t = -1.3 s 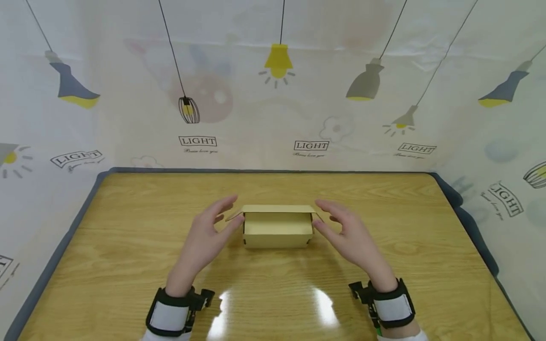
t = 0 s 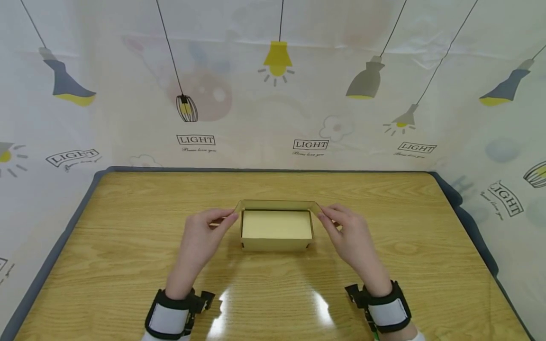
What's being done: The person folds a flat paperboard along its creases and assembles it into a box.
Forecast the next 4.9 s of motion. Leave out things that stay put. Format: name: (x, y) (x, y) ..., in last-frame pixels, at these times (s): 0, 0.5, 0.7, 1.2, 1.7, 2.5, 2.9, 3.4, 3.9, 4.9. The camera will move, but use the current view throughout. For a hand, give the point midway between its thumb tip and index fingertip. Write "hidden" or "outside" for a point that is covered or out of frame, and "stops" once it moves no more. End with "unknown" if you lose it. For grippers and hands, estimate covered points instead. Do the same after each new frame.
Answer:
left hand: (240, 212) (242, 213) (243, 213) (244, 213) (245, 215) (245, 216) (245, 220) (237, 204) (254, 194) (261, 204)
right hand: (317, 211) (314, 212) (312, 213) (310, 214) (310, 212) (308, 212) (308, 214) (309, 210) (296, 195) (291, 204)

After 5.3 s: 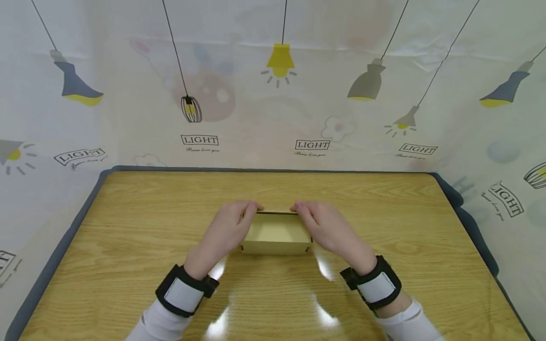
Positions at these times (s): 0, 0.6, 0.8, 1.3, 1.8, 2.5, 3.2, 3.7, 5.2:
left hand: (262, 204) (263, 208) (263, 211) (263, 215) (264, 223) (263, 222) (248, 214) (250, 218) (251, 219)
right hand: (293, 205) (293, 209) (292, 210) (292, 214) (291, 219) (291, 218) (301, 214) (299, 216) (296, 219)

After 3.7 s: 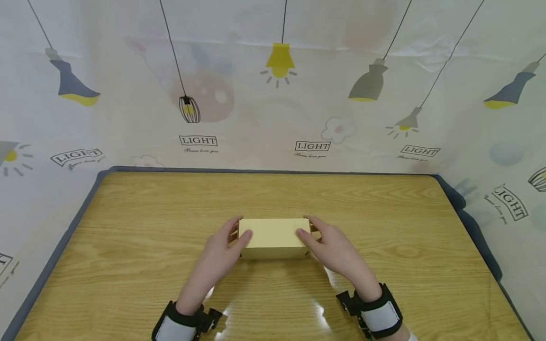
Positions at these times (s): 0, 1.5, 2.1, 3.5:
yellow cardboard box: (274, 238) (270, 230) (269, 226) (268, 221)

